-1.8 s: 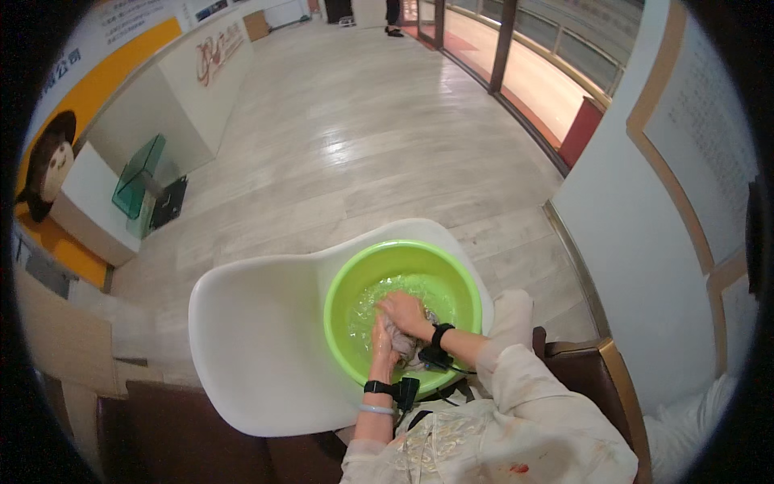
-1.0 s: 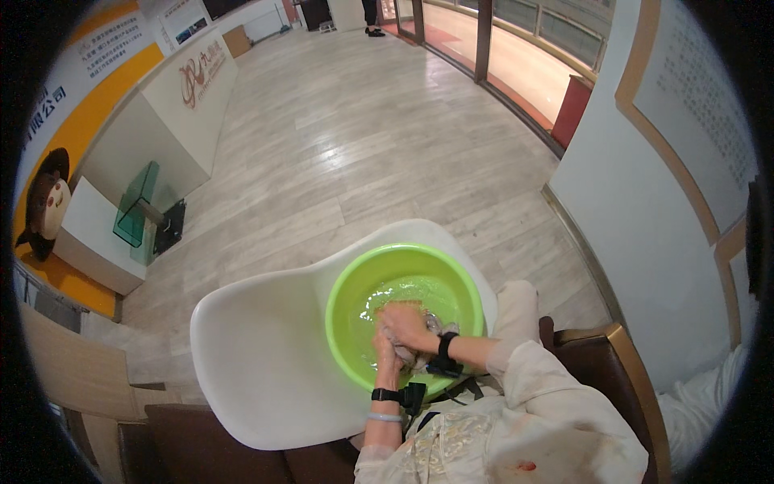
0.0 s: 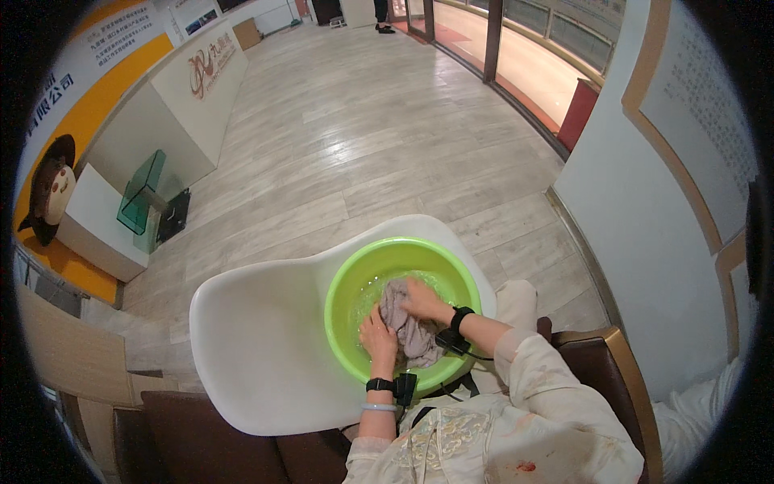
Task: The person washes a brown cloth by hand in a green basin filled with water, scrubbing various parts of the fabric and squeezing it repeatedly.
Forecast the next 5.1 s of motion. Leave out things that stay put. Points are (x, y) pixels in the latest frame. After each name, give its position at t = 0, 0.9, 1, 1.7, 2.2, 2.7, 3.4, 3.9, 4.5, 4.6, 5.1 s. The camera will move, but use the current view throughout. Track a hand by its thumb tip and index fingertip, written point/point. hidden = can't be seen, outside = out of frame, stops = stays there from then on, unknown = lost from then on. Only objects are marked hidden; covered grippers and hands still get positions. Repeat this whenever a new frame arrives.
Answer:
grey-brown cloth: (409, 324) (408, 330) (409, 331) (407, 325) (406, 346) (427, 333) (409, 328) (409, 323) (407, 331) (408, 332) (427, 334)
left hand: (390, 330)/(377, 308) (388, 326)/(371, 323) (389, 326)/(373, 323) (376, 312)/(380, 312) (372, 315)/(389, 310) (373, 320)/(388, 316) (370, 312)/(368, 312) (384, 335)/(368, 320) (389, 322)/(373, 322) (388, 320)/(373, 320) (360, 323)/(379, 319)
right hand: (399, 300)/(407, 287) (415, 300)/(414, 295) (415, 305)/(415, 302) (406, 285)/(411, 287) (377, 309)/(385, 309) (373, 332)/(380, 327) (399, 278)/(410, 277) (409, 286)/(414, 273) (414, 300)/(409, 288) (411, 300)/(405, 287) (369, 339)/(371, 328)

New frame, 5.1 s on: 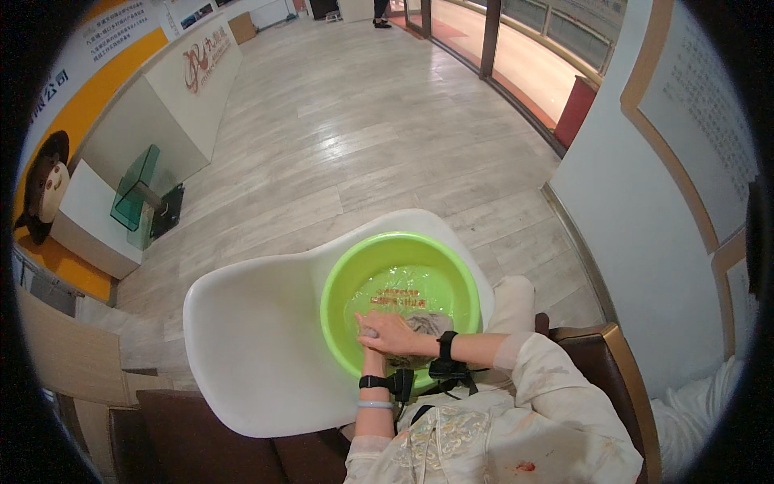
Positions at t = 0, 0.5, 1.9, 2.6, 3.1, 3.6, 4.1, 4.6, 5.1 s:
grey-brown cloth: (426, 328) (412, 341) (405, 330) (401, 326) (405, 334) (404, 341) (416, 328) (407, 330) (414, 324)
left hand: (358, 315)/(377, 312) (381, 309)/(392, 305) (396, 317)/(381, 309) (395, 322)/(382, 320) (379, 325)/(372, 320) (362, 334)/(354, 324) (384, 331)/(375, 327) (387, 323)/(375, 324) (388, 315)/(382, 315)
right hand: (367, 332)/(369, 321) (383, 310)/(385, 307) (410, 304)/(406, 294) (397, 298)/(393, 288) (405, 320)/(405, 303) (432, 307)/(436, 298) (423, 289)/(422, 281) (405, 305)/(402, 289) (413, 291)/(413, 282)

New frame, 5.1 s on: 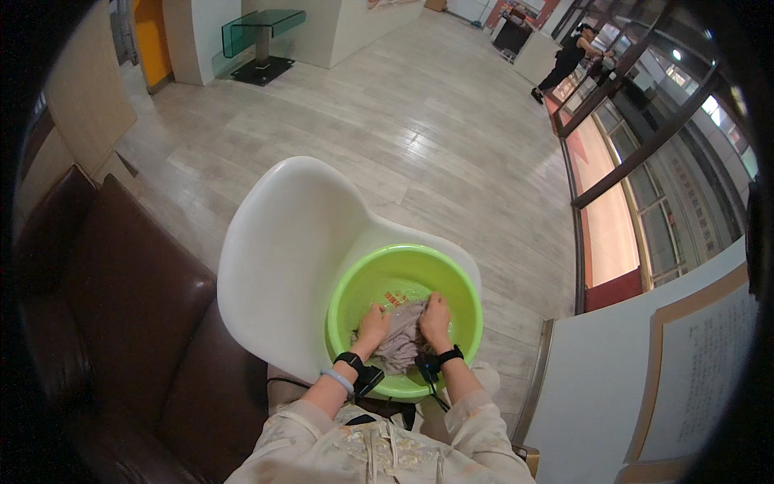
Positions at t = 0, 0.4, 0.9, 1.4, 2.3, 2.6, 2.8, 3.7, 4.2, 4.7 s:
grey-brown cloth: (400, 336) (398, 344) (416, 347) (392, 350) (395, 339) (397, 336) (393, 343) (413, 348) (396, 339) (409, 334)
left hand: (388, 314)/(382, 310) (387, 307)/(388, 313) (381, 311)/(393, 314) (396, 319)/(401, 322) (386, 322)/(374, 304) (388, 313)/(376, 299) (383, 304)/(379, 305) (378, 305)/(391, 315) (395, 303)/(385, 299) (385, 302)/(375, 293)
right hand: (421, 312)/(426, 305) (412, 307)/(414, 308) (377, 315)/(380, 311) (399, 307)/(402, 310) (407, 310)/(412, 300) (413, 310)/(418, 303) (405, 305)/(408, 304) (381, 312)/(387, 312) (409, 332)/(415, 326) (442, 314)/(449, 308)

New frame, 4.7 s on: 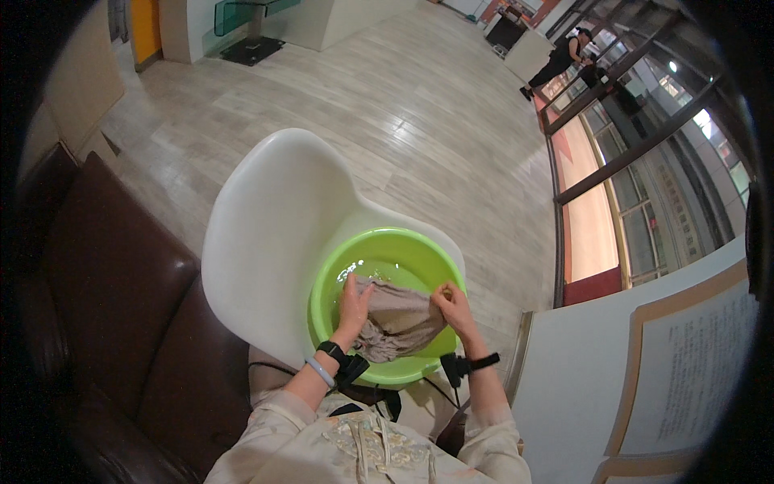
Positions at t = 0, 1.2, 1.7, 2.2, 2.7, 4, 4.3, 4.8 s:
grey-brown cloth: (394, 319) (372, 344) (379, 336) (386, 322) (388, 321) (376, 343) (385, 326) (388, 320)
left hand: (370, 287)/(360, 277) (366, 288)/(374, 292) (377, 295)/(383, 299) (372, 294)/(366, 294) (377, 305)/(375, 288) (367, 290)/(381, 299) (370, 289)/(380, 301) (373, 287)/(364, 285)
right hand: (428, 300)/(434, 294) (364, 299)/(374, 300) (381, 289)/(385, 290) (409, 275)/(415, 279) (398, 300)/(407, 291) (371, 301)/(378, 302) (401, 286)/(407, 292) (411, 320)/(423, 315)

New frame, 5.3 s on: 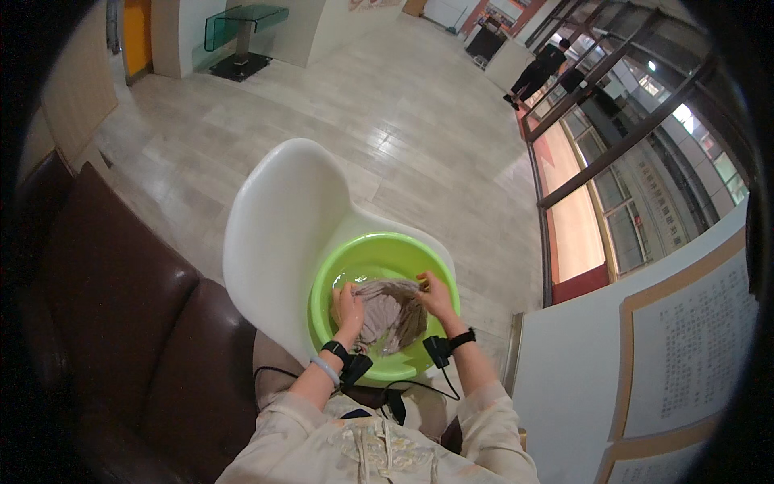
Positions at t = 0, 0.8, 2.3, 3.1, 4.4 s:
grey-brown cloth: (389, 313) (375, 316) (385, 317) (393, 346) (393, 328)
left hand: (359, 298)/(356, 289) (360, 308)/(360, 298) (415, 316)/(409, 316) (403, 325)/(400, 317) (361, 294)/(372, 303)
right hand: (417, 292)/(421, 279) (393, 300)/(401, 290) (397, 289)/(393, 290) (400, 301)/(390, 306) (365, 298)/(370, 300)

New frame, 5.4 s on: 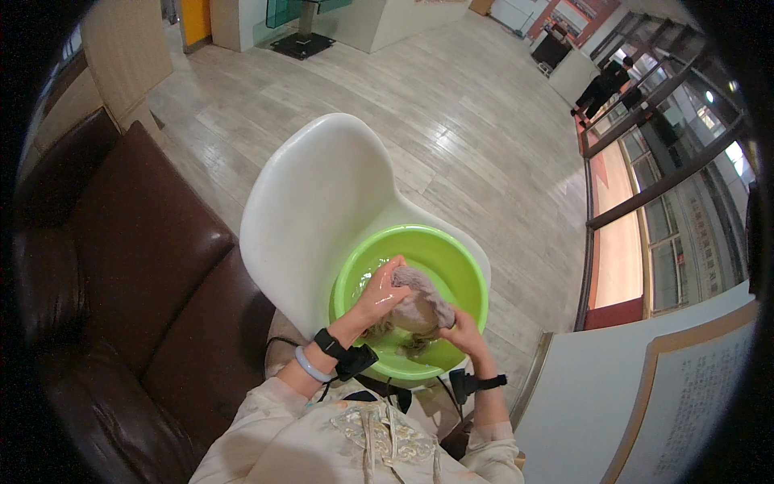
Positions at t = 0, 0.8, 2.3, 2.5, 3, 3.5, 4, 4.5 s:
grey-brown cloth: (414, 304) (408, 307) (408, 309) (409, 310) (407, 305) (419, 307) (399, 303) (400, 314)
left hand: (410, 288)/(405, 275) (386, 302)/(383, 288) (388, 304)/(387, 289) (393, 300)/(386, 286) (401, 303)/(403, 293) (393, 296)/(388, 285) (389, 298)/(381, 288) (396, 283)/(385, 285)
right hand: (441, 331)/(439, 310) (436, 310)/(434, 299) (553, 477)/(609, 478) (519, 385)/(516, 374) (417, 307)/(411, 284) (445, 303)/(451, 298) (415, 289)/(423, 283) (414, 296)/(423, 292)

